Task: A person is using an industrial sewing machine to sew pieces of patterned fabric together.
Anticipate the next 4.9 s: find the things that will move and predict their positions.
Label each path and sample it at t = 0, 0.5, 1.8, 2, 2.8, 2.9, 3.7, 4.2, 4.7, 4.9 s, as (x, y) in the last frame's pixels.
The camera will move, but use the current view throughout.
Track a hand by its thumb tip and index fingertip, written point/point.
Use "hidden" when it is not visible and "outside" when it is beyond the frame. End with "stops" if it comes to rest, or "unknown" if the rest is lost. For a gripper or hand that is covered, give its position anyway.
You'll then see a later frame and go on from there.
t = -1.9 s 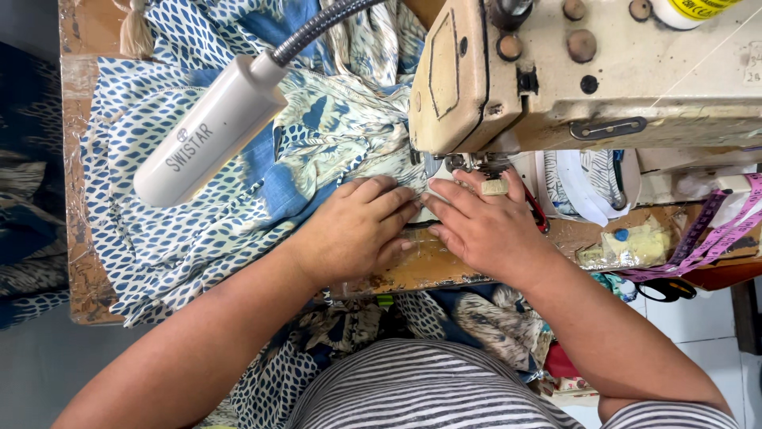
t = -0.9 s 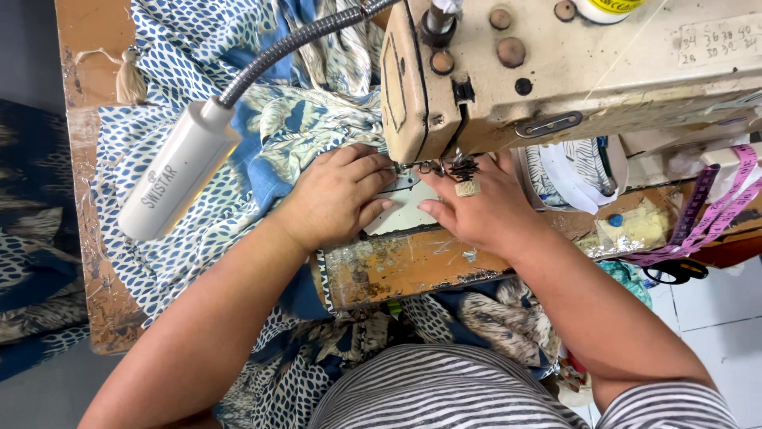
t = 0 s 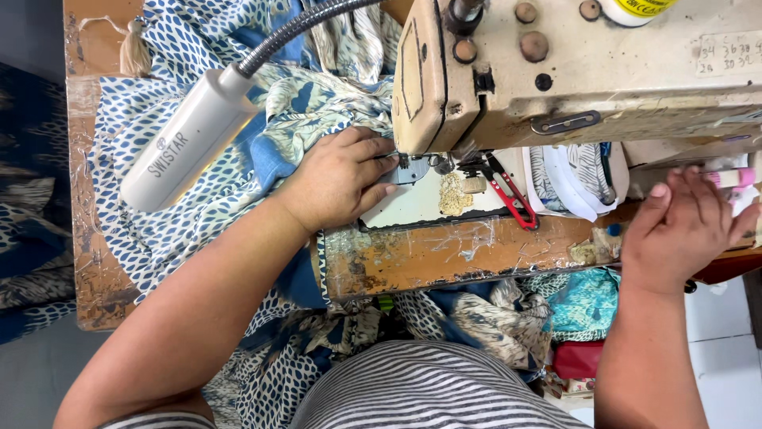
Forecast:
red thread snips: (512, 194) (512, 194) (512, 194) (512, 194) hidden hidden hidden hidden (396, 261) (375, 249)
blue and cream patterned fabric panel: (482, 317) (482, 317) (482, 317) (478, 302) (474, 300) (460, 284) (297, 199) (309, 199) stops
left hand: (395, 188)/(396, 160) (397, 163)/(397, 154) (296, 161)/(283, 157) (423, 311)/(415, 308) (348, 276)/(336, 282) (296, 251)/(284, 250) (353, 264)/(343, 247) (357, 205)/(366, 192) (341, 201)/(342, 180) (343, 204)/(344, 181)
right hand: (666, 186)/(670, 173) (662, 189)/(704, 160) (537, 311)/(538, 312) (482, 339)/(489, 333) (719, 290)/(717, 261) (705, 258)/(710, 233) (496, 181)/(497, 168) (403, 279)/(413, 229) (381, 287)/(390, 232) (379, 263)/(378, 242)

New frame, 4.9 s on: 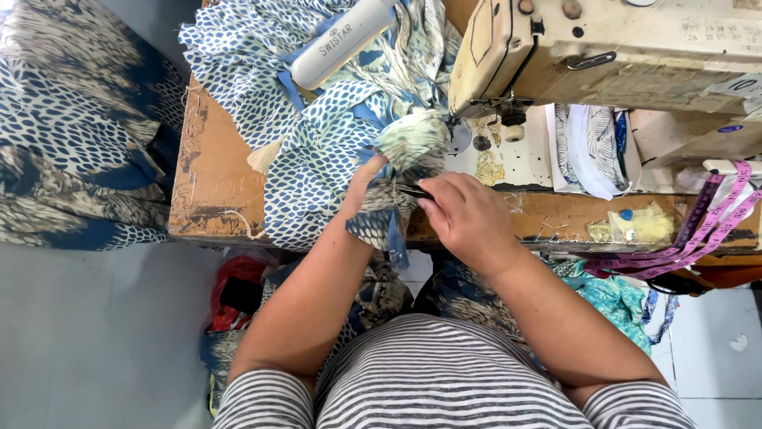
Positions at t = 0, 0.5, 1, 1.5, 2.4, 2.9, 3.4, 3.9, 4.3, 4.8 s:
red thread snips: (418, 192) (440, 194) (516, 160) (530, 175) stops
blue and cream patterned fabric panel: (360, 164) (361, 168) (362, 173) (372, 185) (362, 218) (328, 184) (329, 192) (299, 139) (342, 178) (343, 186)
left hand: (390, 165)/(393, 147) (404, 162)/(406, 142) (423, 184)/(425, 154) (280, 253)/(274, 256) (239, 132)/(233, 113) (289, 128)/(275, 90) (272, 152)/(270, 145) (103, 169)/(116, 158) (280, 243)/(243, 191) (363, 167)/(352, 124)
right hand: (420, 203)/(422, 184) (444, 208)/(447, 189) (488, 182)/(486, 177) (438, 287)/(422, 268) (493, 217)/(500, 177) (438, 236)/(449, 194) (452, 193)/(456, 178) (548, 258)/(541, 252) (458, 279)/(456, 245) (444, 240)/(461, 184)

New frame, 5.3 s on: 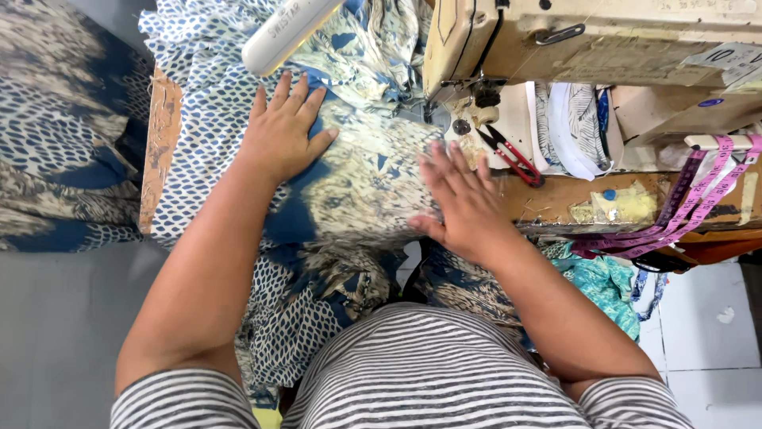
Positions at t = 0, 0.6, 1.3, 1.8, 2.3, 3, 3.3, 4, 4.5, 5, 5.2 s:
red thread snips: (512, 156) (512, 156) (512, 156) (512, 156) (512, 156) (487, 140) (443, 190) (397, 198) (413, 177) (441, 187) (484, 155)
blue and cream patterned fabric panel: (310, 179) (308, 180) (317, 171) (324, 158) (392, 148) stops
blue and cream patterned fabric panel: (304, 304) (312, 319) (226, 407) outside (244, 223) (297, 178) (299, 180) (284, 185) (299, 211) (290, 203) (274, 194)
left hand: (337, 135)/(323, 90) (319, 305)/(307, 291) (188, 363)/(210, 359) outside/(14, 367) (178, 6)/(187, 14) (401, 207)/(378, 205) (391, 220)/(387, 220) (373, 240)/(368, 234) (365, 159)/(360, 161) (357, 134)/(353, 132) (318, 84)/(323, 87)
right hand: (406, 223)/(421, 159) (385, 208)/(394, 155) (406, 214)/(405, 165) (408, 211)/(407, 164) (358, 226)/(356, 230) (504, 154)/(501, 139) (435, 205)/(447, 180) (396, 205)/(400, 196) (418, 183)/(423, 170) (447, 198)/(445, 184) (481, 165)/(499, 132)

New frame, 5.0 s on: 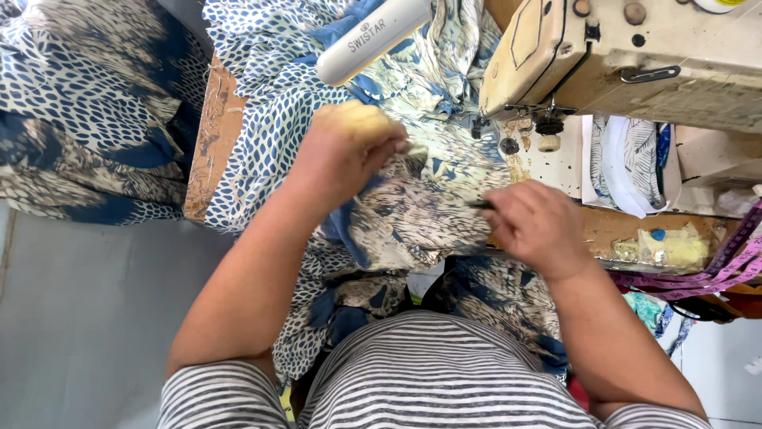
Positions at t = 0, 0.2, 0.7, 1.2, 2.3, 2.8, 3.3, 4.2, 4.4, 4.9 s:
red thread snips: (482, 204) (530, 175) (562, 185) (562, 185) (562, 185) (562, 185) (545, 161) (495, 194) (503, 194) (542, 179)
blue and cream patterned fabric panel: (446, 161) (446, 161) (446, 161) (446, 161) (446, 161) (433, 135) (385, 156) (400, 136) (397, 134) (393, 137)
blue and cream patterned fabric panel: (345, 214) (339, 202) (344, 208) (359, 197) (374, 180) (375, 180) (353, 188) stops
left hand: (408, 143)/(403, 141) (379, 90)/(382, 93) (387, 187)/(381, 153) (291, 133)/(289, 132) (456, 208)/(456, 194) (484, 177)/(466, 167) (455, 187)/(462, 157) (456, 192)/(455, 181) (456, 195)/(454, 183) (453, 189)/(454, 180)
right hand: (488, 216)/(486, 201) (526, 186)/(551, 153) (484, 191)/(465, 164) (571, 174)/(567, 161) (494, 231)/(488, 222) (491, 229)/(514, 226) (532, 190)/(539, 178) (507, 225)/(500, 196) (517, 221)/(511, 201) (550, 187)/(554, 169)

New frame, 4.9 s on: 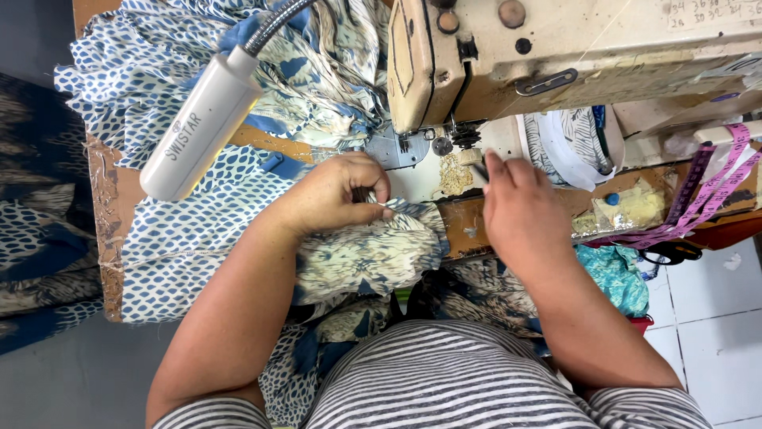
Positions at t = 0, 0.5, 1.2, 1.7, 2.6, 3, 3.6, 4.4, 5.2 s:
red thread snips: (482, 174) (515, 175) stops
blue and cream patterned fabric panel: (276, 214) (276, 223) (278, 220) (288, 230) (288, 231) (287, 231) (284, 229) (287, 204) (284, 223)
blue and cream patterned fabric panel: (283, 238) (285, 240) (287, 237) (293, 235) (292, 236) (292, 237) (290, 234) (288, 223) (281, 233)
left hand: (389, 213)/(387, 203) (394, 187)/(395, 173) (397, 200)/(399, 160) (380, 172)/(371, 136) (374, 171)/(366, 139) (370, 168)/(361, 136) (374, 169)/(363, 134) (402, 168)/(392, 151) (396, 201)/(399, 169)
right hand: (492, 182)/(492, 159) (381, 228)/(391, 209) (410, 196)/(424, 179) (408, 215)/(418, 183) (418, 220)/(423, 210) (422, 215)/(423, 207) (426, 205)/(421, 205) (424, 222)/(433, 209) (423, 225)/(400, 185)

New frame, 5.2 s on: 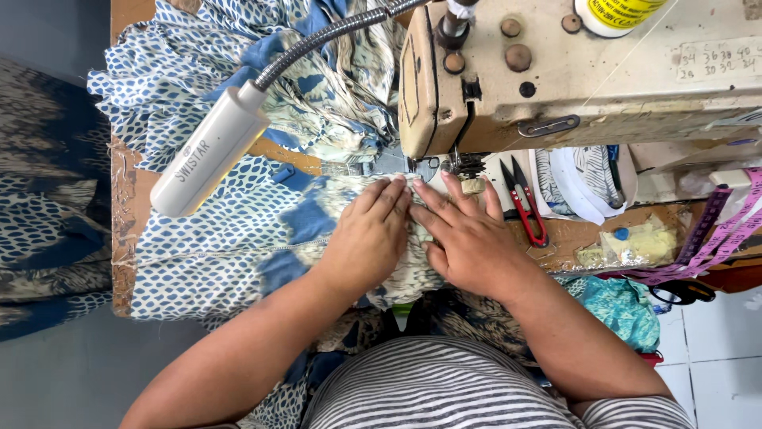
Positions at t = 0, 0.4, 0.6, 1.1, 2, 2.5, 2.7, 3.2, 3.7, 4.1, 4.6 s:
blue and cream patterned fabric panel: (295, 236) (297, 227) (299, 227) (299, 219) (297, 210) (283, 229) stops
blue and cream patterned fabric panel: (292, 244) (292, 239) (294, 238) (293, 234) (287, 227) (279, 240) stops
left hand: (405, 221)/(411, 189) (410, 212)/(411, 179) (415, 215)/(416, 181) (413, 210)/(410, 177) (414, 205)/(406, 172) (412, 241)/(408, 233) (423, 260)/(415, 226) (409, 252)/(409, 239) (407, 227)/(399, 225) (397, 222)/(392, 221) (409, 243)/(408, 239)
right hand: (431, 246)/(411, 205) (425, 236)/(422, 201) (440, 222)/(429, 192) (668, 185)/(682, 166) (660, 181)/(688, 172) (455, 232)/(442, 217) (435, 246)/(424, 230) (459, 225)/(451, 212) (440, 219)/(429, 197) (423, 211)/(416, 193) (467, 195)/(457, 180)

